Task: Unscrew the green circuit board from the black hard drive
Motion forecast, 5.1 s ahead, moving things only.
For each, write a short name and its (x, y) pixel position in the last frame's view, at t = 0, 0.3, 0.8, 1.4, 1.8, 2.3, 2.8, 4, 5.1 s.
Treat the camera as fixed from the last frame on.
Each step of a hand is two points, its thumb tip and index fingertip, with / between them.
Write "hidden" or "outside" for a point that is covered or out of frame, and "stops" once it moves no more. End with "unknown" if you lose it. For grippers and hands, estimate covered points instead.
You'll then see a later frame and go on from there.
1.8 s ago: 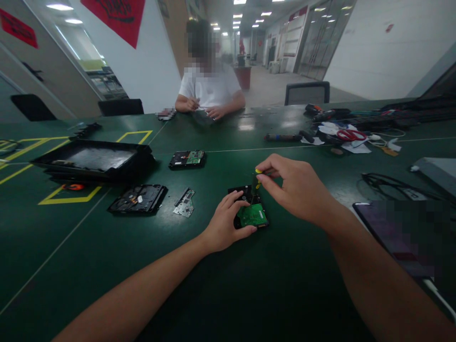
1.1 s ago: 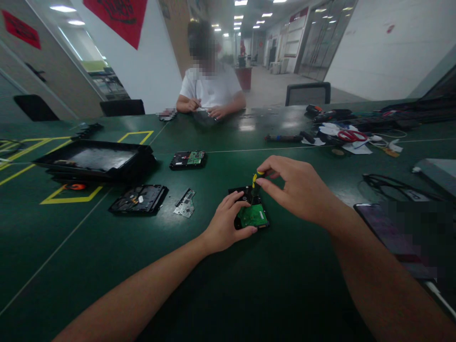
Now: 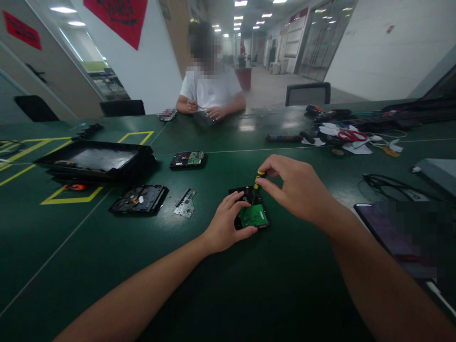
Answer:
yellow and black screwdriver: (258, 183) (256, 181) (253, 180) (266, 187) (267, 194) (262, 195) (262, 198) (264, 201) (266, 207)
left hand: (255, 230)/(251, 206) (255, 230)/(252, 206) (256, 232)/(252, 207) (255, 233)/(252, 208) (255, 234)/(252, 209) (255, 234)/(252, 209) (255, 234)/(253, 209) (253, 246)/(253, 219) (253, 253)/(252, 223)
right hand: (262, 179)/(261, 175) (262, 180)/(259, 173) (258, 182)/(254, 172) (265, 191)/(270, 172) (264, 198)/(271, 180) (261, 199)/(267, 178) (262, 202)/(268, 182) (262, 209)/(271, 187) (262, 212)/(274, 192)

